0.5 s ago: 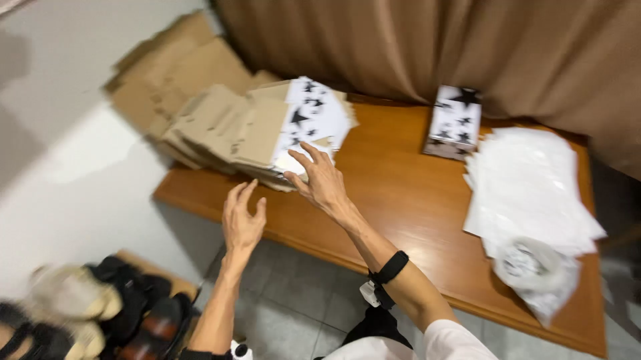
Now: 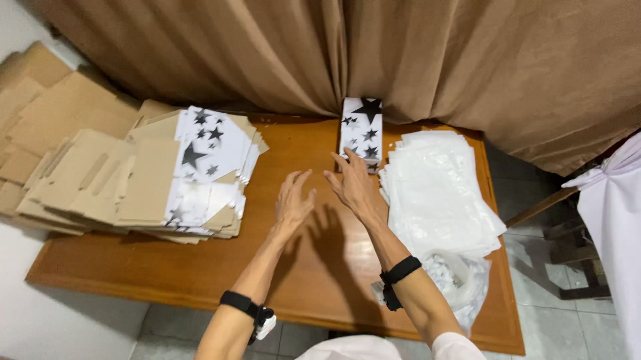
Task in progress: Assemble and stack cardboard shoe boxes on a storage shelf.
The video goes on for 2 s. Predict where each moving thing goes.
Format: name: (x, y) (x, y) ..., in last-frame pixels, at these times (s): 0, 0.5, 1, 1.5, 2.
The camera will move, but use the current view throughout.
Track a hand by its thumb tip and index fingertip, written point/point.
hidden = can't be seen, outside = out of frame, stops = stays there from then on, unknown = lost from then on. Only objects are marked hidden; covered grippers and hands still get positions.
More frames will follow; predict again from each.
white shoe box with black stars: (362, 131) (362, 131) (355, 121) (311, 108) outside
left hand: (313, 192)/(308, 171) (343, 168)/(331, 145) (346, 169)/(332, 152) (310, 165)/(297, 148) outside
right hand: (325, 175)/(333, 155) (358, 159)/(368, 138) (361, 167)/(368, 144) (328, 159)/(334, 137) (86, 322)/(43, 306)

